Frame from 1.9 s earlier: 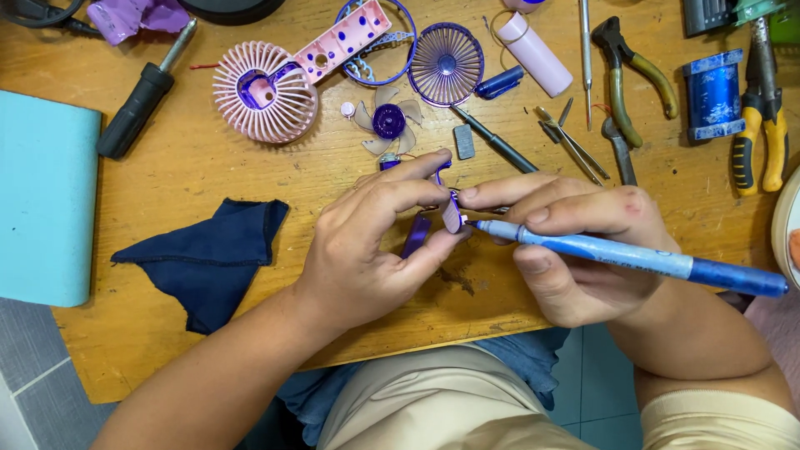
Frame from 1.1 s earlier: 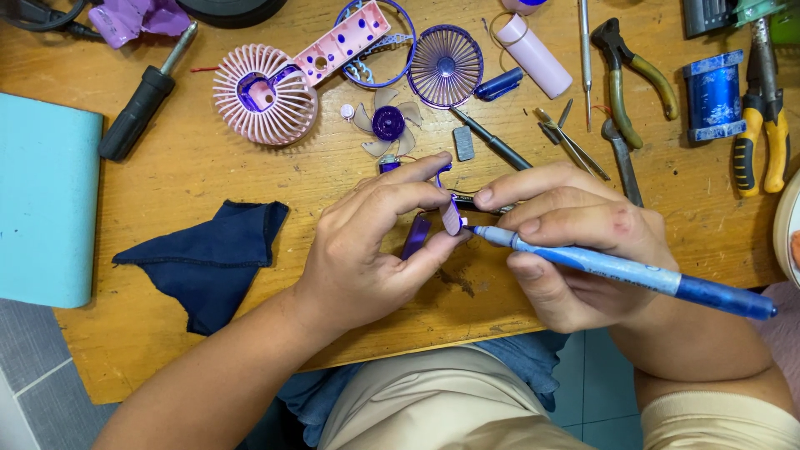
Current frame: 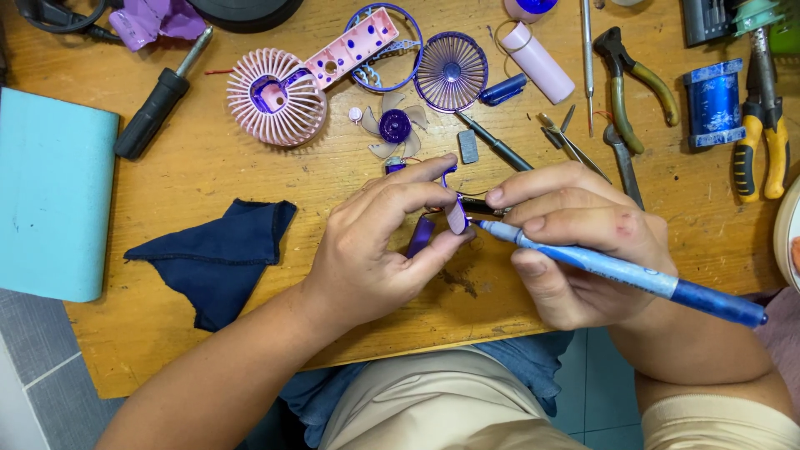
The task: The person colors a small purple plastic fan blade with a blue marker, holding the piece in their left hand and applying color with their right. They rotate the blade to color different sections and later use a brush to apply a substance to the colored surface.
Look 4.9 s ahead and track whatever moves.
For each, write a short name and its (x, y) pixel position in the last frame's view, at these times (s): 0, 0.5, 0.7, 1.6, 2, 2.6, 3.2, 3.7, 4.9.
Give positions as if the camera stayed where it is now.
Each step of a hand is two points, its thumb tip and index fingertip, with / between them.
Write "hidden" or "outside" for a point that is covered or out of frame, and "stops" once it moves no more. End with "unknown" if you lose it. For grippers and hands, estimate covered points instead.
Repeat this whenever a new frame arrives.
right hand: (522, 256)/(538, 229) (526, 256)/(536, 231) (522, 257)/(531, 234) (518, 258)/(526, 235) (516, 256)/(526, 233) (518, 255)/(527, 232) (516, 252)/(530, 231) (518, 254)/(531, 231) (519, 259)/(572, 214)

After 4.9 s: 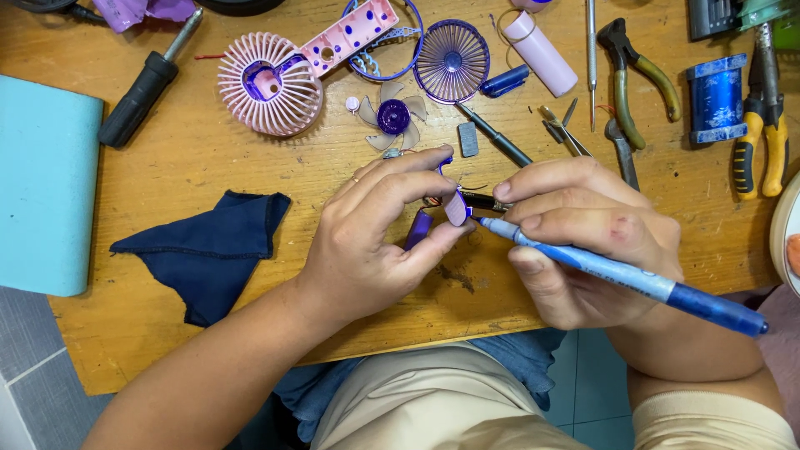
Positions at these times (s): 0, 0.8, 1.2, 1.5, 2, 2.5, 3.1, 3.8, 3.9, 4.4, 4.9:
blue marker pen: (619, 273) (622, 269) (632, 248) (569, 231) (515, 235) (516, 233) (504, 231) (573, 251) (568, 251) (564, 250) (560, 250)
small purple plastic fan part with curved arm: (455, 204) (455, 204) (434, 194) (425, 205) (450, 224) (452, 212) (438, 195) (425, 178) stops
left hand: (461, 215)/(453, 187) (462, 219)/(449, 174) (424, 210)/(451, 175) (397, 196)/(450, 206) (431, 229)/(469, 217) (437, 233)/(459, 185) (440, 201)/(437, 200) (429, 189)/(421, 182) (430, 190)/(418, 185) stops
right hand: (523, 257)/(582, 211) (528, 251)/(539, 228) (569, 218)/(574, 201) (520, 238)/(545, 197) (458, 293)/(498, 207) (454, 269)/(498, 212) (449, 289)/(481, 201) (506, 237)/(512, 211) (505, 238)/(511, 209) (499, 234)/(500, 208) (492, 239)/(498, 211)

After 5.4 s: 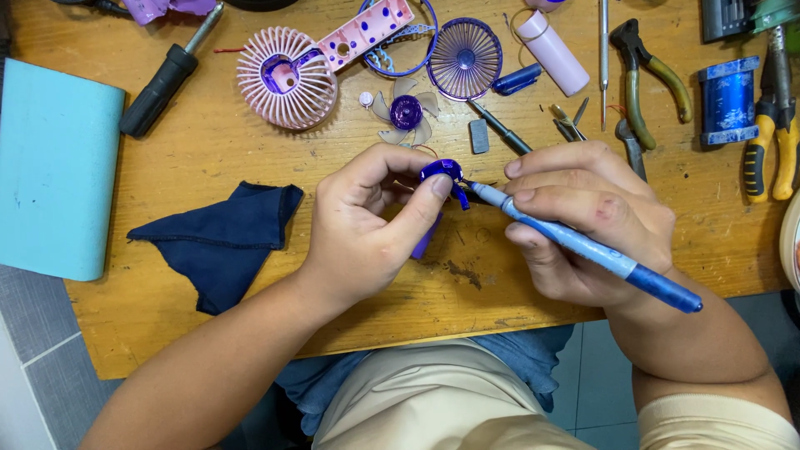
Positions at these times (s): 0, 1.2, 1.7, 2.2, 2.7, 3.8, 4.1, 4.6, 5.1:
blue marker pen: (579, 244) (609, 236) (608, 236) (620, 240) (611, 243) (588, 249) stops
small purple plastic fan part with curved arm: (444, 172) (455, 187) (455, 187) (452, 189) stops
left hand: (445, 184)/(441, 173) (454, 193)/(452, 179) (453, 194)/(453, 178) (453, 195)/(453, 182) stops
right hand: (513, 229)/(517, 201) (531, 224)/(532, 197) (531, 224)/(533, 197) (544, 225)/(544, 201) (544, 234)/(550, 201) (521, 233)/(529, 206) stops

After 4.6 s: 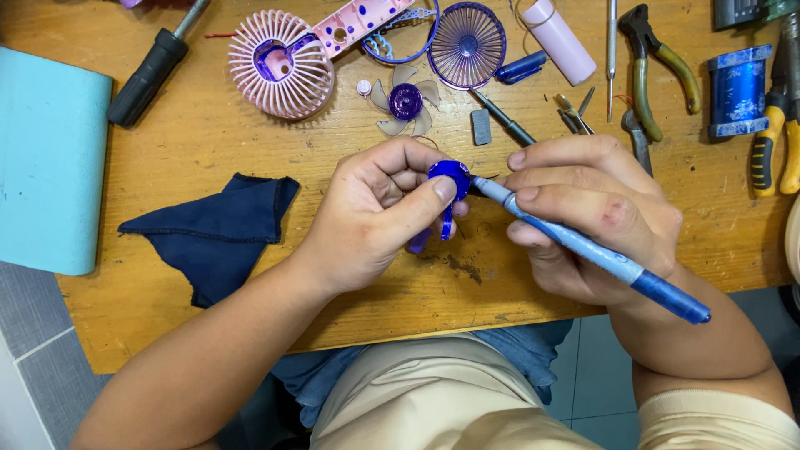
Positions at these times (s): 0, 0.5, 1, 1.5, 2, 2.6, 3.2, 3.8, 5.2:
blue marker pen: (588, 246) (591, 248) (597, 247) (594, 247) (619, 241) (611, 237) (618, 239) (643, 233) (585, 259)
small purple plastic fan part with curved arm: (450, 185) (451, 185) (452, 186) (454, 186) (448, 182) (447, 184) (448, 185) (439, 169) (441, 184)
left hand: (448, 185)/(452, 182) (448, 186)/(452, 181) (452, 189)/(453, 181) (456, 191)/(454, 182) (454, 189)/(460, 177) (454, 189)/(461, 176) (456, 190)/(463, 178) (448, 180)/(443, 166) (444, 192)/(445, 183)
right hand: (516, 229)/(525, 200) (519, 232)/(527, 199) (522, 228)/(533, 199) (521, 228)/(530, 198) (539, 226)/(562, 192) (532, 219)/(540, 192) (536, 223)/(541, 195) (569, 220)/(574, 187) (514, 242)/(517, 215)

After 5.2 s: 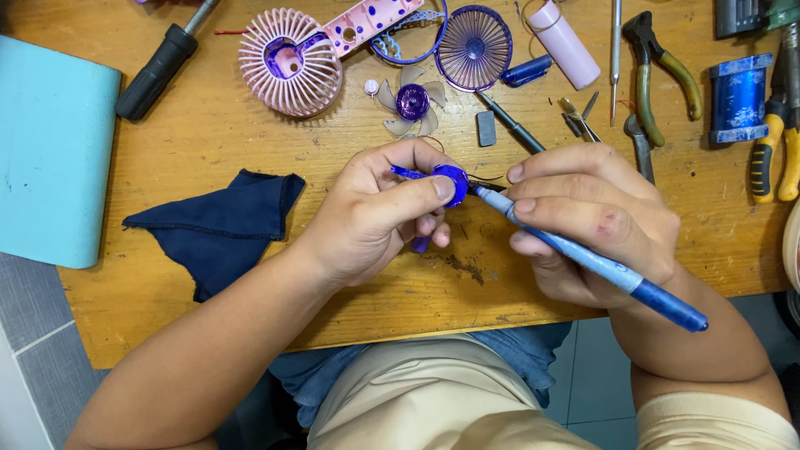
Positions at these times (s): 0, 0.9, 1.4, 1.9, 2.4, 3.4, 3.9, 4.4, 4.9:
blue marker pen: (589, 256) (582, 257) (584, 259) (586, 258) (624, 246) stops
small purple plastic fan part with curved arm: (446, 181) (448, 183) (448, 184) (448, 184) (437, 167) (460, 184) stops
left hand: (449, 189)/(449, 181) (455, 190)/(452, 181) (454, 190)/(452, 181) (454, 189)/(451, 182) (451, 177)/(451, 167) (461, 190)/(470, 176) stops
right hand: (518, 239)/(521, 213) (513, 238)/(519, 210) (518, 239)/(522, 209) (516, 239)/(520, 207) (548, 227)/(558, 201) (536, 226)/(543, 196) stops

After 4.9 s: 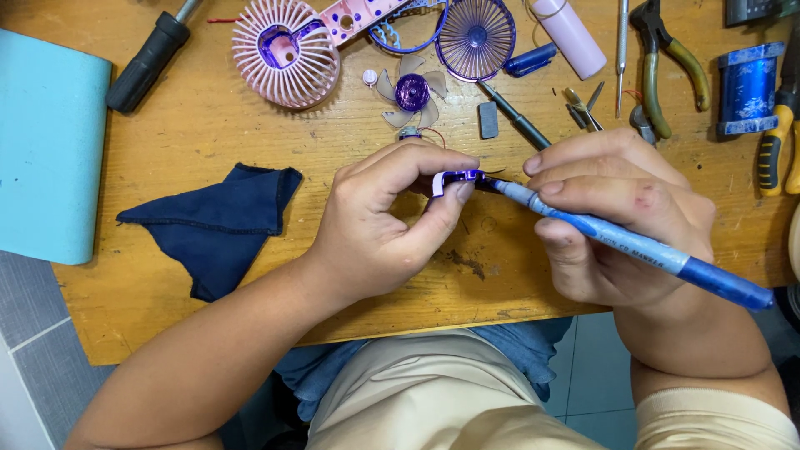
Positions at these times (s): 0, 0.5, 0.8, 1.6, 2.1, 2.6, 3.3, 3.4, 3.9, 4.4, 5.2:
blue marker pen: (628, 241) (620, 245) (612, 245) (653, 250) (657, 253) (630, 251) (587, 257) (589, 258) (591, 259) (604, 255) (642, 248)
small purple plastic fan part with curved arm: (459, 176) (459, 169) (458, 168) (444, 153) (453, 159) (459, 180) (467, 187) (467, 187) (469, 186) (469, 187) (454, 166)
left hand: (464, 187)/(471, 169) (464, 183)/(466, 169) (461, 184)/(465, 165) (446, 171)/(437, 156) (458, 179)/(452, 166) (452, 182)/(456, 169) (454, 190)/(464, 175) (453, 192)/(464, 175) (454, 192)/(465, 175) (453, 192)/(465, 175) (451, 177)/(452, 162)
right hand: (542, 221)/(550, 190) (538, 223)/(543, 195) (530, 227)/(533, 195) (572, 219)/(577, 198) (574, 228)/(583, 200) (554, 244)/(563, 211) (517, 248)/(521, 217) (517, 249)/(527, 217) (521, 250)/(525, 219) (527, 249)/(533, 216) (583, 238)/(592, 210)

